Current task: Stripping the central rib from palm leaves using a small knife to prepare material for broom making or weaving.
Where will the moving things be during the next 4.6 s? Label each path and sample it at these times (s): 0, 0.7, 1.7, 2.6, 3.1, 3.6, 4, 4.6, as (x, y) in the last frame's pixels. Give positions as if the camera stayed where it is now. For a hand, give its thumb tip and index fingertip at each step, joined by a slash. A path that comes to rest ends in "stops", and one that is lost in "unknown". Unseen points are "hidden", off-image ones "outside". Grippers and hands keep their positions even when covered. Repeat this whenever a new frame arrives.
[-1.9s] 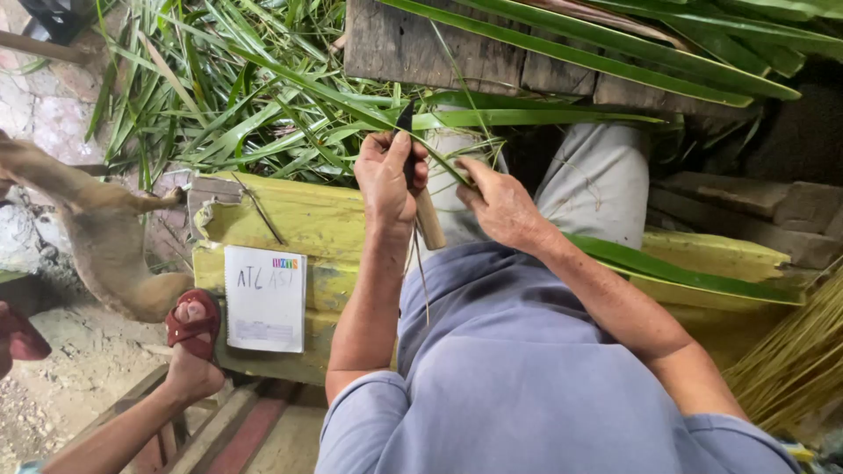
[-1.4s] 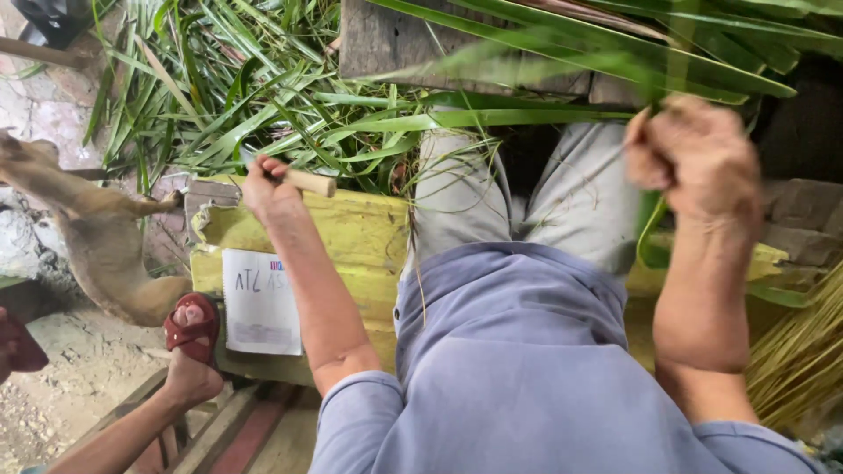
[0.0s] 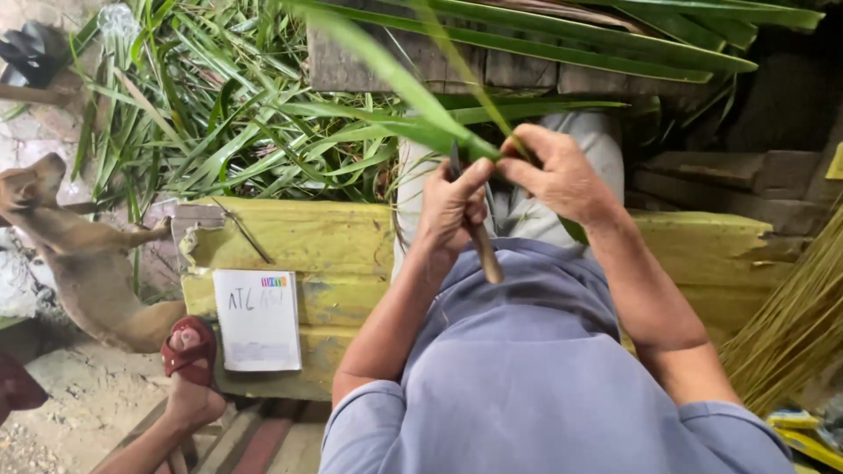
small knife with wooden handle: (473, 221) (432, 179) (292, 187) (457, 200) (479, 231) (478, 236) (469, 228) (378, 178)
thin palm leaf rib: (468, 76) (565, 72) (748, 207) (448, 113) (452, 97) (439, 97) (439, 102) (446, 151)
green palm leaf blade: (415, 95) (377, 120) (318, 129) hidden hidden hidden hidden hidden
left hand: (486, 164)/(472, 165) (428, 125)/(414, 145) (271, 123)/(232, 138) (466, 140)/(474, 125) (499, 178)/(507, 160) (500, 179)/(507, 163) (489, 170)/(493, 150) (356, 119)/(353, 102)
right hand: (499, 165)/(503, 160) (496, 159)/(490, 161) (832, 144)/(812, 129) (536, 182)/(522, 178) (539, 182)/(532, 178) (535, 182)/(530, 183) (537, 189)/(530, 183) (572, 217)/(560, 219)

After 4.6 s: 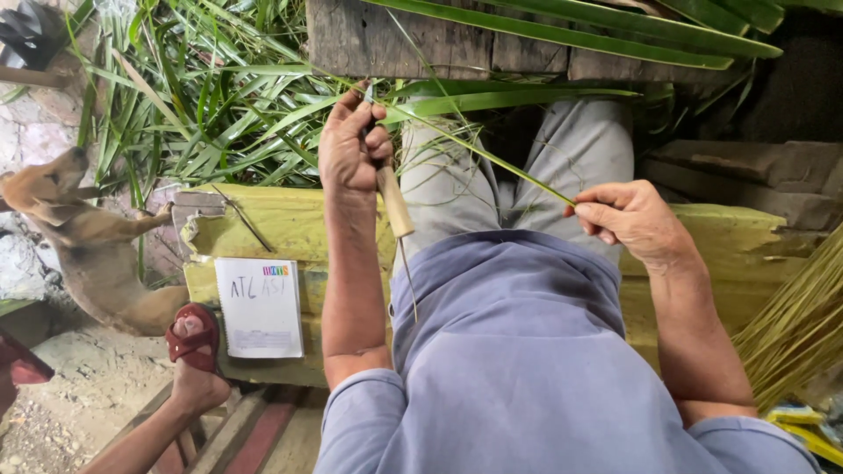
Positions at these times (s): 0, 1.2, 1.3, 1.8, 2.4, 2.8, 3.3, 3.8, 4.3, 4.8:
small knife with wooden handle: (383, 165) (489, 231) (489, 231) (428, 183) (474, 222) (429, 192) (374, 161) (473, 226) (444, 200) (370, 157)
thin palm leaf rib: (454, 138) (456, 82) (461, 82) (427, 98) (450, 91) (439, 108) (433, 128) (448, 86) (439, 104) (456, 143)
left hand: (362, 102)/(360, 84) (512, 174)/(519, 154) (513, 173)/(520, 153) (430, 117)/(429, 97) (495, 167)/(500, 147) (435, 127)/(437, 106) (352, 96)/(349, 76) (489, 168)/(492, 145) (450, 138)/(453, 116) (345, 99)/(345, 80)
right hand: (581, 210)/(570, 212) (538, 184)/(539, 175) (540, 182)/(541, 175) (545, 204)/(544, 197) (549, 197)/(549, 191) (562, 227)/(562, 218) (609, 248)/(604, 248) (544, 185)/(539, 181) (553, 210)/(551, 201) (608, 237)/(601, 230)

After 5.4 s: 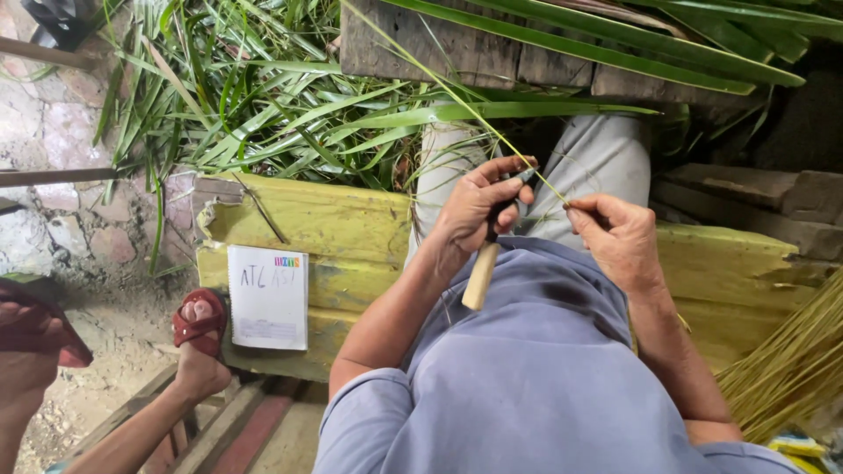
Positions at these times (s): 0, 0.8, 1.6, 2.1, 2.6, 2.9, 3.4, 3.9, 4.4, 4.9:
small knife with wooden handle: (491, 236) (390, 154) (455, 200) (433, 181) (500, 233) (451, 190) (483, 222) (481, 228) (494, 242) (471, 211)
thin palm leaf rib: (454, 96) (463, 135) (463, 119) (500, 164) (472, 101) (472, 124) (481, 101) (478, 119) (475, 102) (477, 106)
left hand: (516, 181)/(521, 161) (373, 91)/(370, 71) (462, 140)/(465, 123) (432, 118)/(434, 101) (515, 173)/(514, 157) (451, 128)/(445, 112) (497, 157)/(499, 138) (499, 164)/(503, 145) (524, 185)/(528, 165) (488, 147)/(490, 125)
right hand: (571, 216)/(569, 206) (634, 261)/(627, 251) (609, 244)/(601, 240) (652, 278)/(640, 273) (564, 202)/(559, 197) (578, 221)/(577, 217) (576, 195)/(574, 189) (565, 202)/(565, 196) (561, 201)/(561, 196) (563, 213)/(563, 205)

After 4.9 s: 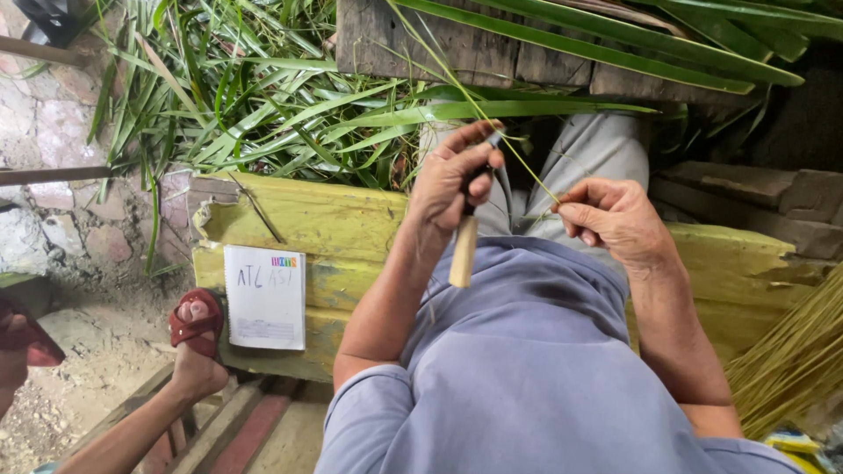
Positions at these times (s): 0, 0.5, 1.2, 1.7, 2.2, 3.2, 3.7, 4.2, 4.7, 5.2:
small knife with wooden handle: (469, 209) (412, 165) (475, 217) (469, 212) (460, 203) (439, 197) (461, 214) (399, 178) (410, 183) (468, 210)
thin palm leaf rib: (474, 104) (475, 136) (463, 106) (468, 108) (477, 129) (486, 133) (489, 150) (473, 155) (491, 129) (484, 145)
left hand: (485, 145)/(487, 123) (398, 99)/(395, 81) (490, 156)/(490, 133) (484, 152)/(488, 129) (467, 141)/(467, 121) (439, 131)/(436, 107) (473, 151)/(475, 130) (388, 113)/(390, 99) (406, 124)/(393, 102) (471, 151)/(472, 134)
right hand: (561, 211)/(561, 203) (590, 227)/(586, 227) (564, 203)/(567, 199) (567, 214)/(568, 210) (601, 252)/(585, 228) (579, 215)/(575, 211) (566, 215)/(560, 212) (578, 231)/(570, 228) (578, 189)/(567, 193) (562, 198)/(553, 196)

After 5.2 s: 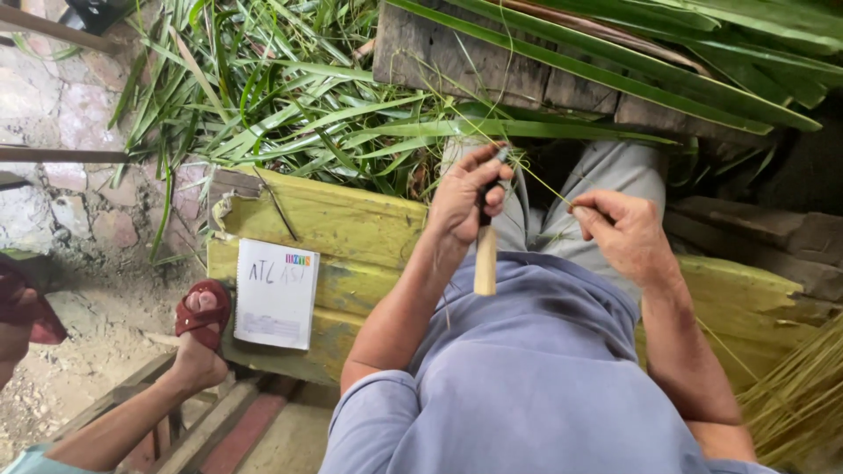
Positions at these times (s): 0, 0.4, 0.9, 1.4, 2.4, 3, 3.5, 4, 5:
small knife with wooden handle: (485, 219) (443, 184) (383, 152) (502, 236) (477, 216) (433, 205) (468, 223) (465, 197) (477, 231)
thin palm leaf rib: (507, 157) (513, 169) (529, 201) (534, 173) (526, 178) (619, 165) (697, 155) (634, 191) (505, 165)
left hand: (494, 161)/(495, 145) (435, 125)/(437, 110) (355, 106)/(351, 95) (526, 183)/(538, 164) (490, 157)/(493, 142) (441, 147)/(450, 123) (488, 170)/(502, 148) (468, 139)/(475, 130) (503, 181)/(511, 160)
right hand: (579, 214)/(571, 212) (615, 247)/(606, 234) (632, 269)/(624, 259) (615, 242)/(609, 230) (575, 219)/(565, 213) unknown

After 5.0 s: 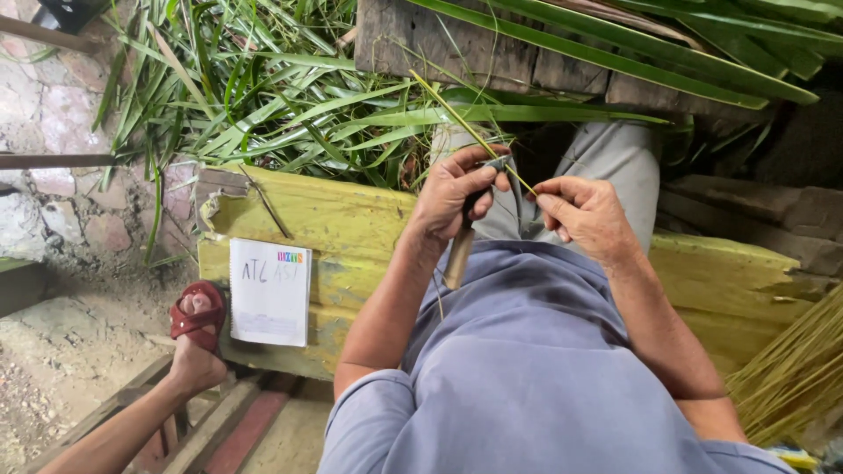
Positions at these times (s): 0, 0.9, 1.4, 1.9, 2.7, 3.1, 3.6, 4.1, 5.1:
small knife with wooden handle: (468, 222) (461, 208) (481, 224) (383, 154) (454, 191) (484, 226) (470, 209) (408, 160) (423, 171)
thin palm leaf rib: (494, 154) (521, 138) (511, 148) (527, 179) (521, 169) (523, 149) (520, 167) (535, 191) (542, 163)
left hand: (492, 171)/(499, 149) (474, 148)/(477, 123) (506, 165)/(512, 146) (370, 93)/(370, 77) (459, 129)/(458, 107) (500, 162)/(501, 135) (484, 148)/(491, 127) (401, 105)/(397, 86) (418, 111)/(414, 93)
right hand: (543, 200)/(535, 193) (577, 197)/(569, 193) (564, 203)/(557, 198) (587, 226)/(574, 227) (581, 217)/(576, 209) (582, 207)/(576, 200) (581, 223)/(576, 214) (588, 229)/(579, 226) (599, 221)/(593, 216)

